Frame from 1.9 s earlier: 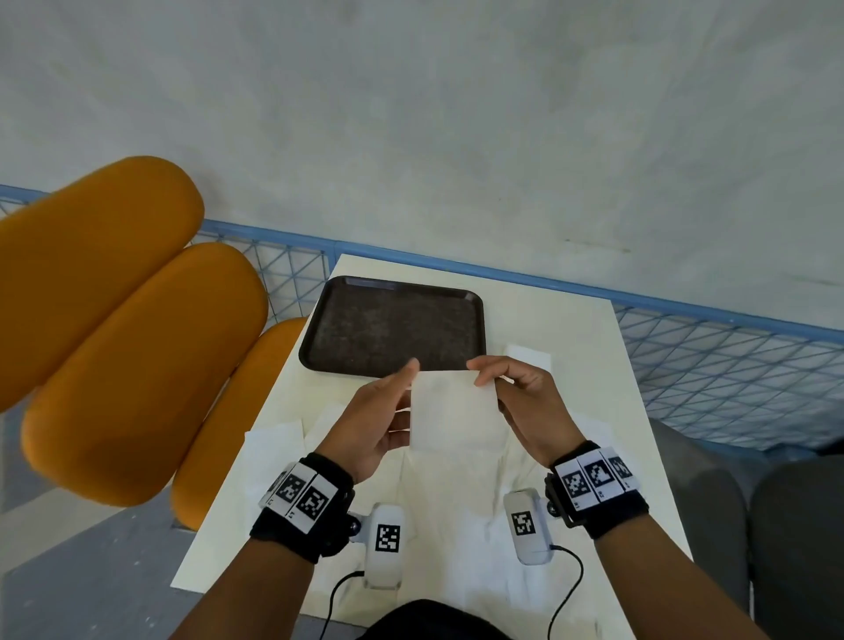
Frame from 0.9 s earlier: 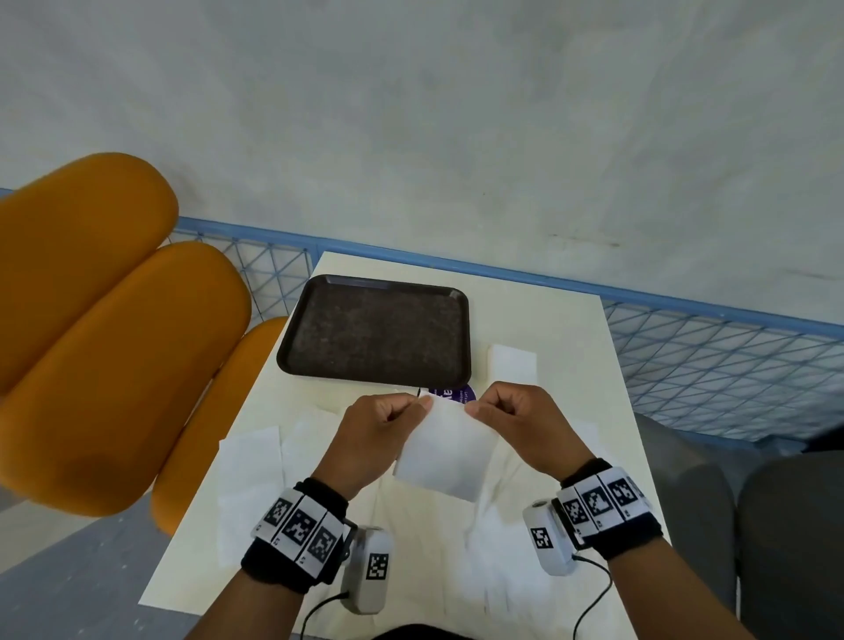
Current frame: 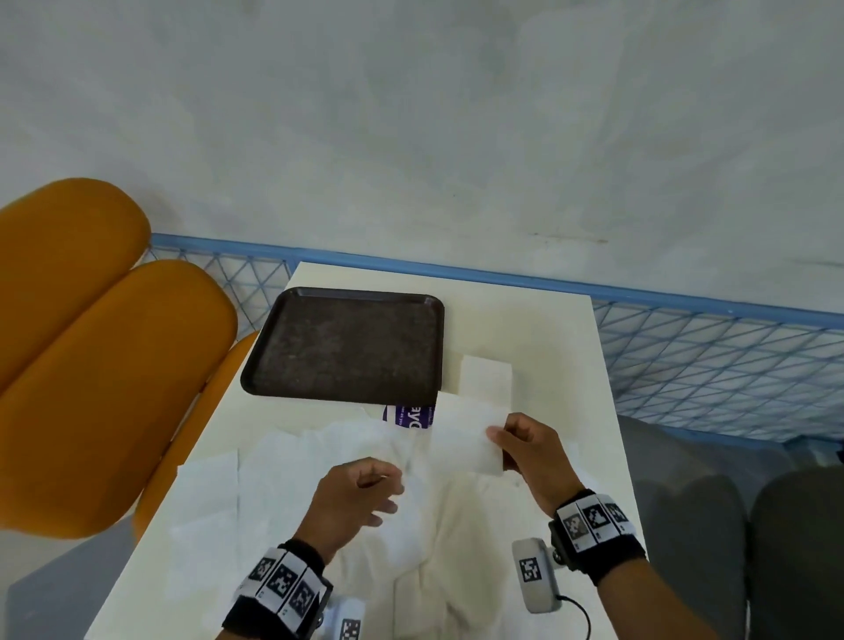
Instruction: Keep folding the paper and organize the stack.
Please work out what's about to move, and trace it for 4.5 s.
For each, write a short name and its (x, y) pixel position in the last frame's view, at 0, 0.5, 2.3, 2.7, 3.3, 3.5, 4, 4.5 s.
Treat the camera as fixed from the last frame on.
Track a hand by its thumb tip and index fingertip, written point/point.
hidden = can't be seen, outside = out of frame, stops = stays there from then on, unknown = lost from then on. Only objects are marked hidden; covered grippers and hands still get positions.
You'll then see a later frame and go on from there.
white paper napkin: (467, 434) hidden (486, 382) stops
white paper napkin: hidden (373, 493) (373, 493) (378, 496) (389, 501) (404, 499) (404, 473) (405, 477)

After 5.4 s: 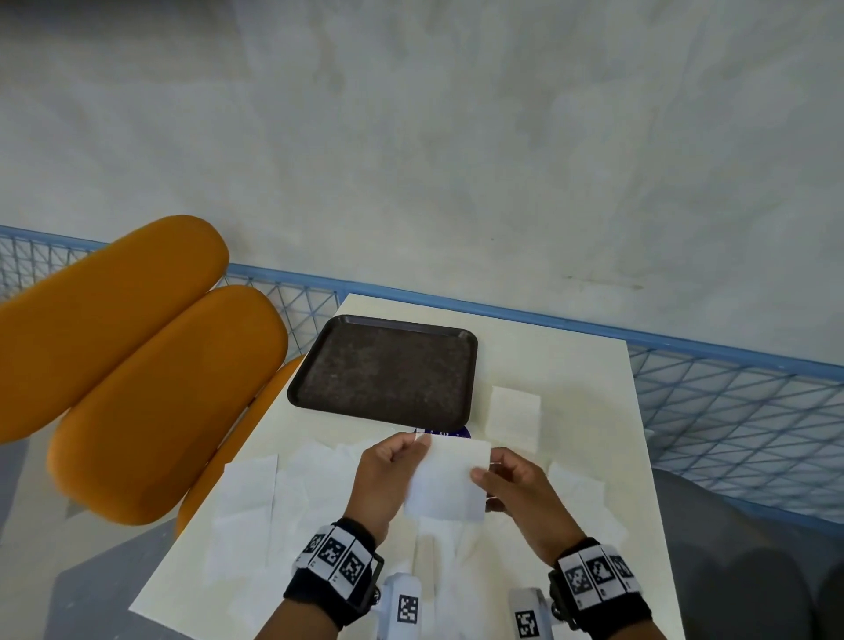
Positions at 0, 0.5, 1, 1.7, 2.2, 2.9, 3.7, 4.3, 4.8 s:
white paper napkin: (446, 478) (470, 480) hidden hidden (512, 412) stops
white paper napkin: hidden hidden (390, 537) (390, 537) (390, 537) (390, 537) (383, 502) (377, 471) (354, 478)
left hand: (427, 437)/(435, 448) (425, 493)/(428, 487) unknown
right hand: (473, 472)/(473, 476) (506, 472)/(503, 469) unknown

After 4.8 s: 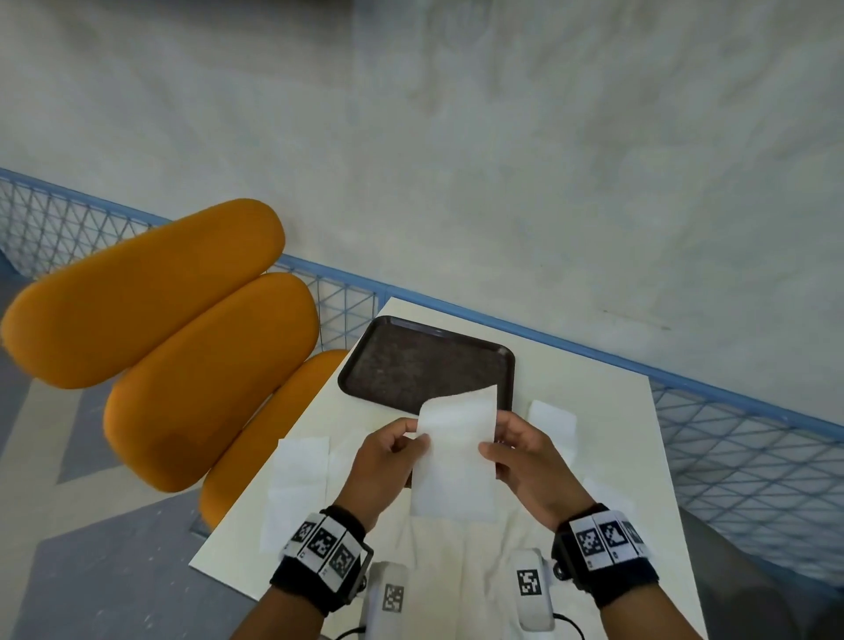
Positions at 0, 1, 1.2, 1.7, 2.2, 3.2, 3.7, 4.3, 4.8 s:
white paper napkin: (456, 454) (458, 475) (472, 460) (503, 459) hidden hidden (555, 423) stops
left hand: (426, 436)/(435, 433) (457, 430)/(450, 430) (448, 416)/(447, 425) (484, 443)/(484, 451) unknown
right hand: (483, 448)/(474, 423) (461, 440)/(462, 447) (492, 428)/(493, 439) (522, 460)/(519, 448) unknown

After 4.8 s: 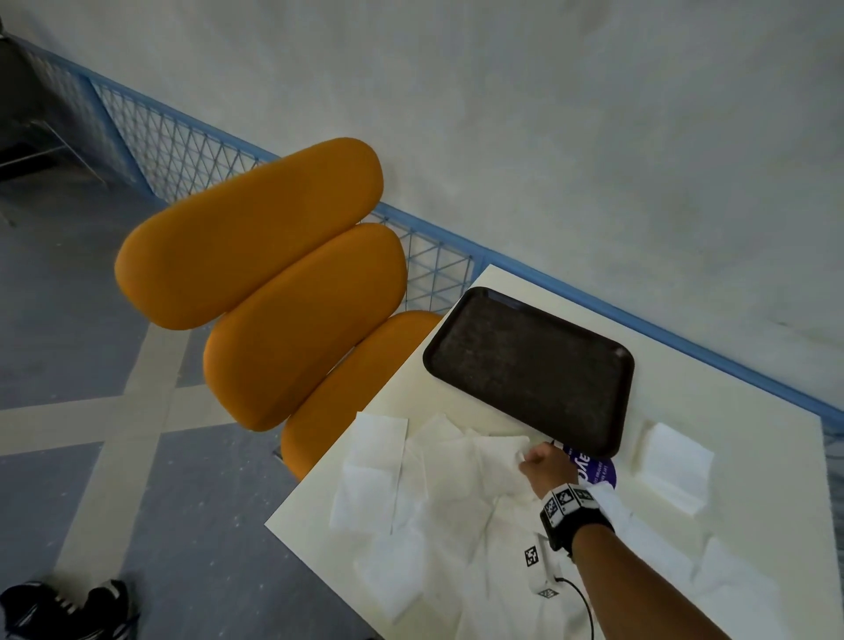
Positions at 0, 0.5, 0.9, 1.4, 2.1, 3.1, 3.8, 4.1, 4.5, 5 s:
white paper napkin: (521, 471) (535, 469) (548, 467) (607, 489) (649, 537) (637, 539) (644, 507) (651, 507) (696, 465) (697, 464)

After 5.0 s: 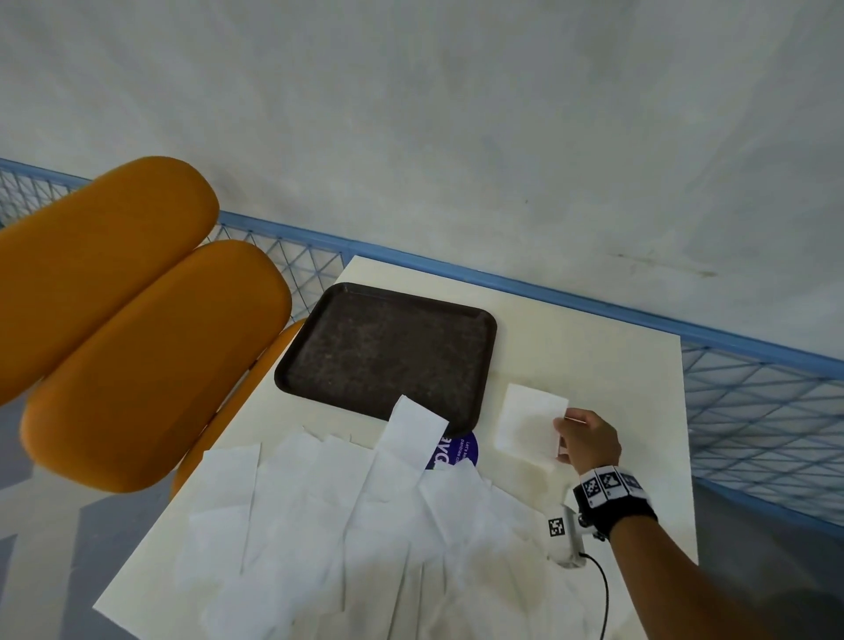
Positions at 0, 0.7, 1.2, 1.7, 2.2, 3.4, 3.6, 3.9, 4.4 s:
white paper napkin: (404, 447) (404, 447) (396, 460) (385, 476) (371, 500) (294, 585) (304, 553) (325, 527) (346, 521)

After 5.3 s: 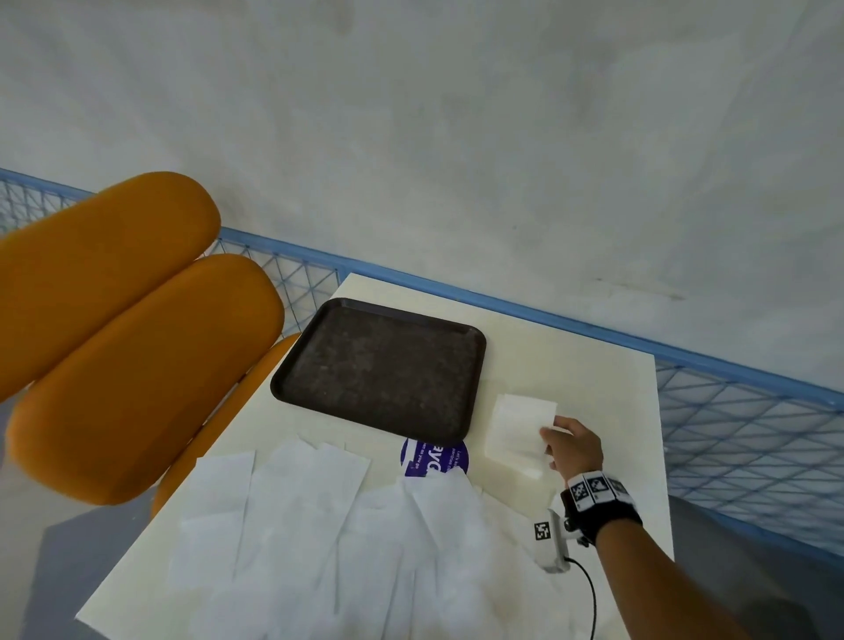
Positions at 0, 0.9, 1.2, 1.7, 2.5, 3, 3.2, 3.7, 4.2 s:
white paper napkin: (446, 513) (446, 513) (446, 513) (446, 513) hidden hidden hidden (379, 517) (409, 500)

